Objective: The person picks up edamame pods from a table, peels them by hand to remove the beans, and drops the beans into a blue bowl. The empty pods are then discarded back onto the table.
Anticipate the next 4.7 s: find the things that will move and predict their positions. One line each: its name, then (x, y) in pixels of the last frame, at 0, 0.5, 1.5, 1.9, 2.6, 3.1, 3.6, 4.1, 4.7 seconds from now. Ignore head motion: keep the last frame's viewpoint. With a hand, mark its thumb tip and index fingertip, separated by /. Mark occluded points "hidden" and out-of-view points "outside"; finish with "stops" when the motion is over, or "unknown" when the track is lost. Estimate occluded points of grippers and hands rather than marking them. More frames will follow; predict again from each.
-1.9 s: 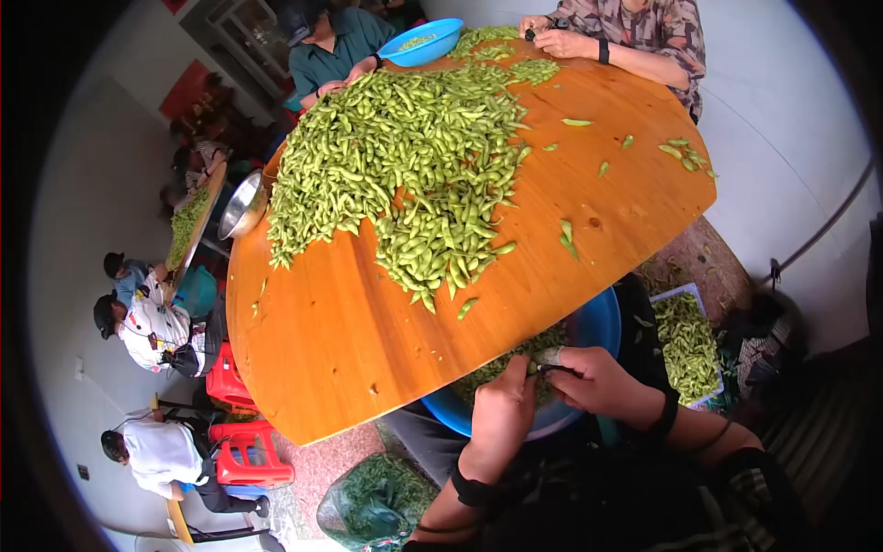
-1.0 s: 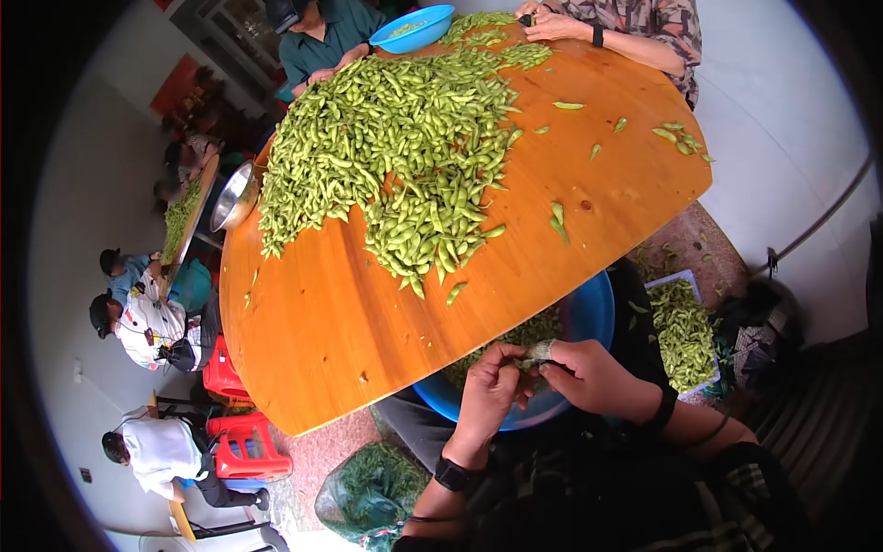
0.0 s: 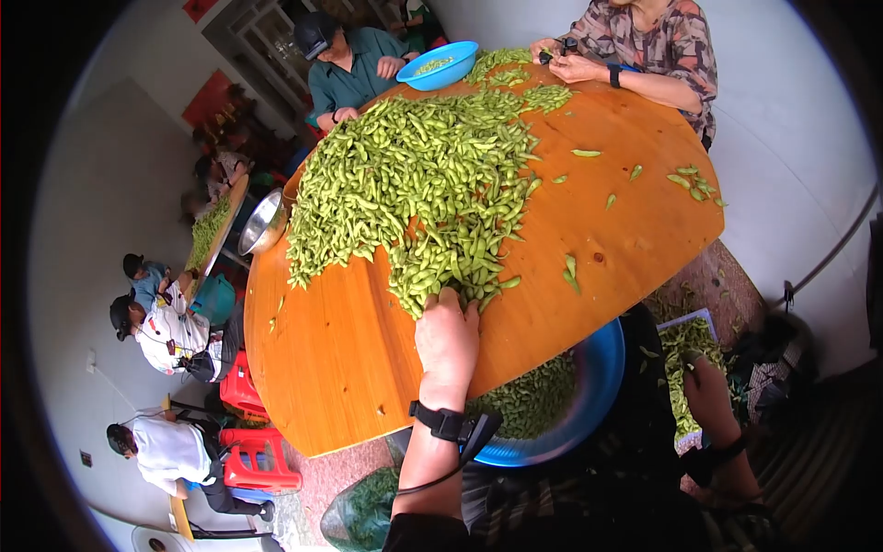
small black peeling tool: (688, 364) (567, 368) (564, 391) (563, 394) (684, 355) (627, 372) (553, 385) (557, 394) (559, 403)
green edamame pod: hidden (536, 362) (538, 390) (532, 390) hidden hidden hidden hidden hidden
green edamame pod: hidden hidden hidden hidden hidden (454, 325) (528, 379) (532, 391) (531, 400)
left hand: (470, 302)/(455, 305) (531, 374)/(538, 354) (529, 397)/(537, 379) (535, 393)/(538, 372) (517, 428)/(523, 413) (453, 339)/(447, 329) (525, 392)/(522, 364) (537, 401)/(530, 381) (527, 411)/(530, 388)
right hand: (690, 373)/(689, 363) (563, 376)/(561, 386) (554, 397)/(551, 402) (551, 402)/(551, 402) (683, 359)/(682, 349) (620, 375)/(616, 367) (545, 394)/(553, 411) (547, 400)/(547, 405) (552, 409)/(551, 414)

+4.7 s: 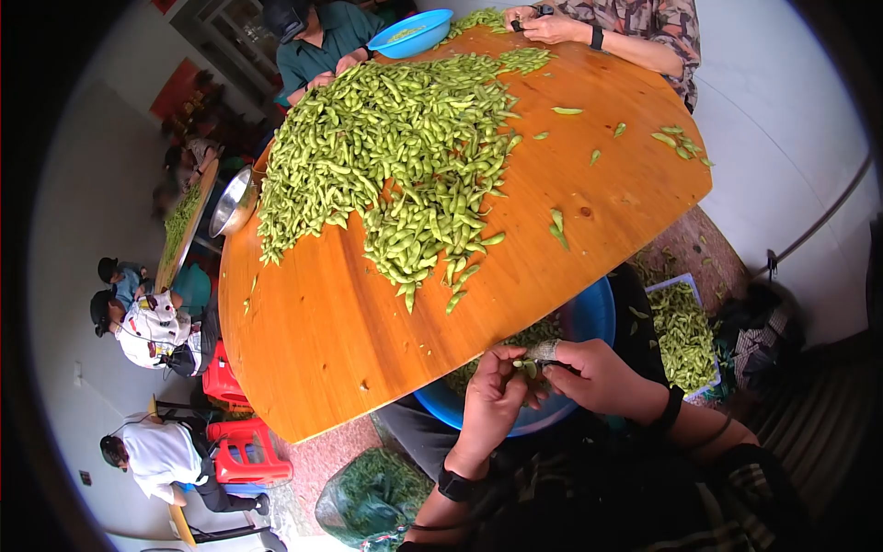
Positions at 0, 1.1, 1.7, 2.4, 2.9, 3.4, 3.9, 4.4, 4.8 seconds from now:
small black peeling tool: (556, 364) (550, 367) (559, 357) (668, 320) (562, 338) (561, 357) (557, 355) (551, 361) (547, 360)
green edamame pod: hidden hidden hidden (411, 292) (529, 334) (534, 354) (533, 359) (524, 365) (518, 355)
left hand: (520, 375)/(522, 350) (509, 374)/(520, 353) (501, 381)/(514, 355) (422, 298)/(405, 290) (520, 344)/(523, 319) (528, 362)/(529, 332) (525, 365)/(532, 344) (522, 371)/(526, 351) (513, 362)/(523, 351)
right hand: (549, 371)/(548, 377) (544, 375)/(532, 370) (551, 367)/(539, 356) (670, 328)/(665, 321) (555, 346)/(565, 365) (550, 365)/(555, 376) (552, 366)/(555, 375) (542, 368)/(529, 360) (536, 365)/(523, 356)

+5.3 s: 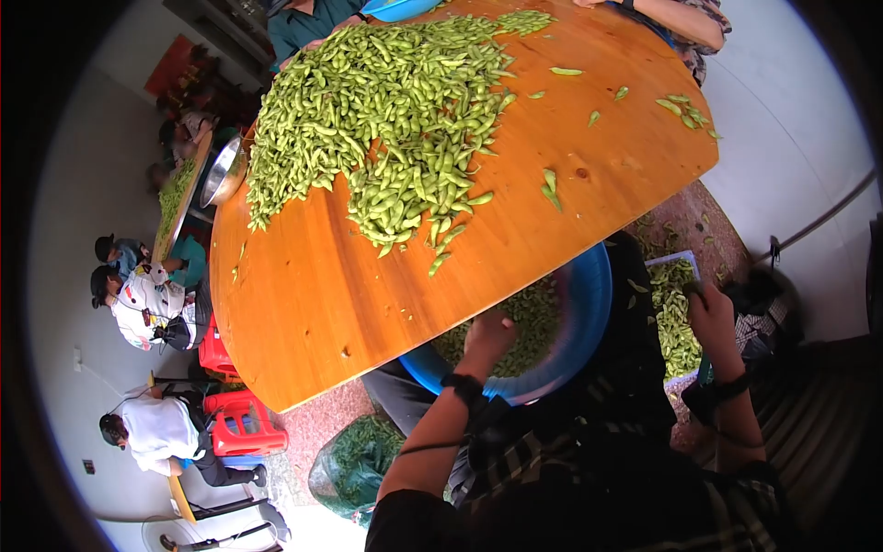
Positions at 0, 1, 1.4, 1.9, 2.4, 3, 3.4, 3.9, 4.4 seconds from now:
small black peeling tool: (695, 291) (546, 323) (551, 309) (590, 293) (693, 318) (606, 351) (606, 324) (666, 312) (573, 268)
green edamame pod: hidden (524, 320) (526, 316) (566, 301) hidden hidden hidden hidden hidden
left hand: (509, 327)/(506, 323) (523, 318)/(528, 329) (526, 311)/(532, 320) (505, 337)/(506, 339) (500, 346)/(494, 348) (504, 378)/(503, 372) (553, 358)/(556, 327) (449, 192)/(456, 179) (499, 257)/(498, 225)
right hand: (693, 293)/(692, 294) (539, 332)/(554, 320) (542, 324)/(558, 311) (581, 297)/(588, 284) (691, 323)/(693, 318) (595, 360)/(606, 349) (595, 334)/(596, 324) (663, 317)/(659, 313) (568, 275)/(555, 272)

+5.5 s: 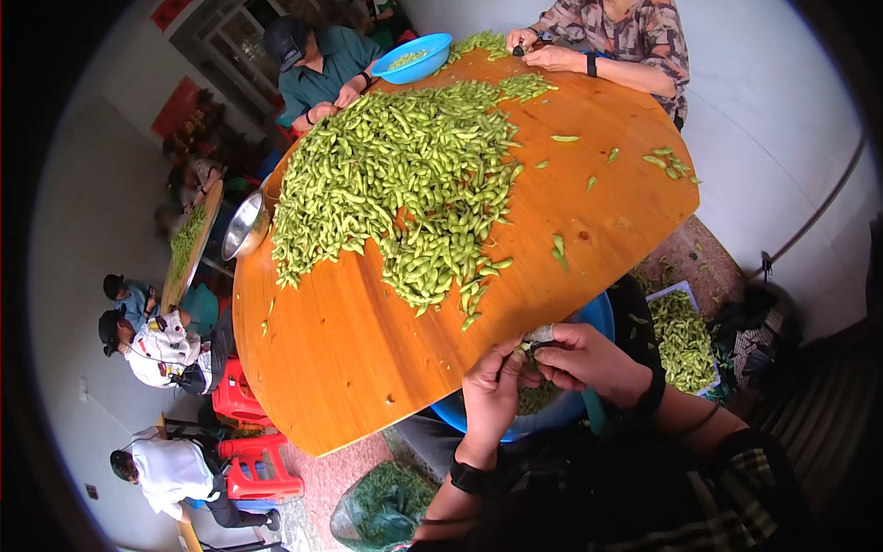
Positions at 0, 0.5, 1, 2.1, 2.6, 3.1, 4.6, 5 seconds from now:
small black peeling tool: (544, 346) (538, 354) (552, 332) (550, 350) (600, 249) (569, 294) (546, 343) (540, 354)
green edamame pod: (523, 349) (507, 349) (519, 336) (530, 357) (598, 259) stops
green edamame pod: hidden hidden hidden hidden hidden (535, 288) (594, 257) (594, 257)
left hand: (516, 355)/(524, 336) (505, 349)/(516, 339) (493, 354)/(501, 336) (521, 369)/(528, 365) (509, 286)/(508, 274) (528, 308)/(525, 298) (517, 344)/(517, 331) (514, 357)/(506, 345)
right hand: (540, 355)/(540, 365) (538, 358)/(530, 353) (540, 345)/(535, 345) (536, 371)/(550, 368) (596, 254)/(596, 265) (559, 301)/(564, 316) (537, 347)/(530, 347) (535, 361)/(532, 356)

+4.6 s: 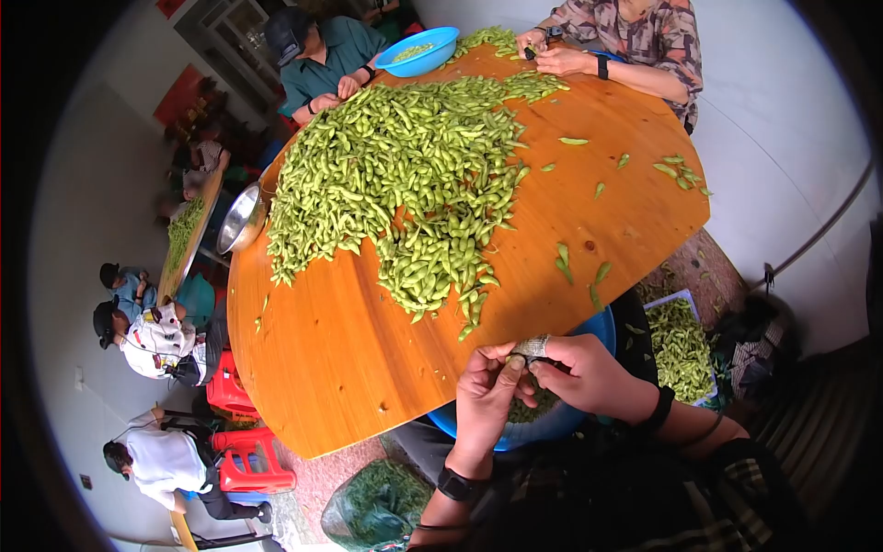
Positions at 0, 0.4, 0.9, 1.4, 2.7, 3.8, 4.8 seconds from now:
small black peeling tool: (546, 362) (540, 372) (582, 288) (597, 246) (545, 334) (539, 352) (587, 256)
green edamame pod: (517, 359) (511, 368) (556, 286) (569, 261) stops
green edamame pod: hidden hidden hidden hidden (514, 328) (515, 350) (550, 260)
left hand: (516, 359)/(516, 346) (512, 371)/(505, 360) (505, 404)/(507, 391) (448, 267)/(440, 261) (515, 343)/(507, 306) (514, 355)/(518, 338) (483, 259)/(476, 256)
right hand: (537, 365)/(529, 365) (534, 378)/(531, 373) (574, 294)/(564, 286) (592, 251)/(590, 250) (535, 339)/(542, 351) (532, 361)/(522, 359) (581, 263)/(576, 265)

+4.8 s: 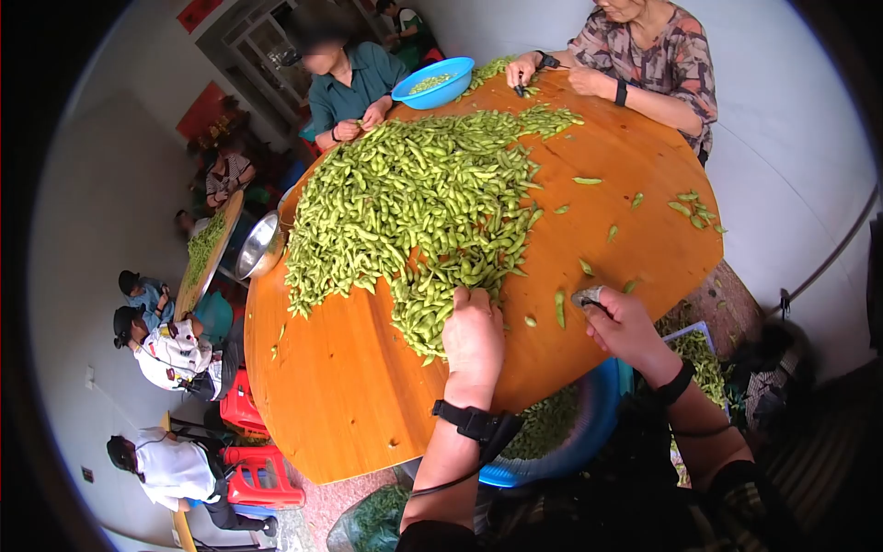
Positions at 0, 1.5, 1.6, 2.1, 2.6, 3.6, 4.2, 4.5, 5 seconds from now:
small black peeling tool: (596, 305) (521, 386) (523, 386) (510, 384) (509, 394) (618, 285) (619, 290) (617, 292) (579, 324)
green edamame pod: hidden (491, 393) (493, 387) (482, 378) (483, 391) (586, 295) stops
green edamame pod: hidden hidden hidden hidden hidden hidden hidden (464, 326) (474, 343)
left hand: (494, 307)/(487, 303) (480, 387)/(497, 369) (485, 387)/(501, 372) (481, 383)/(498, 380) (478, 387)/(484, 374) (534, 344)/(533, 332) (503, 374)/(500, 354) (486, 346)/(485, 329) (477, 345)/(473, 331)
right hand: (590, 312)/(585, 314) (515, 396)/(506, 402) (515, 389)/(503, 388) (503, 387)/(496, 378) (497, 396)/(485, 390) (611, 290)/(607, 296) (610, 294)/(608, 299) (612, 291)/(609, 302) (578, 335)/(563, 321)

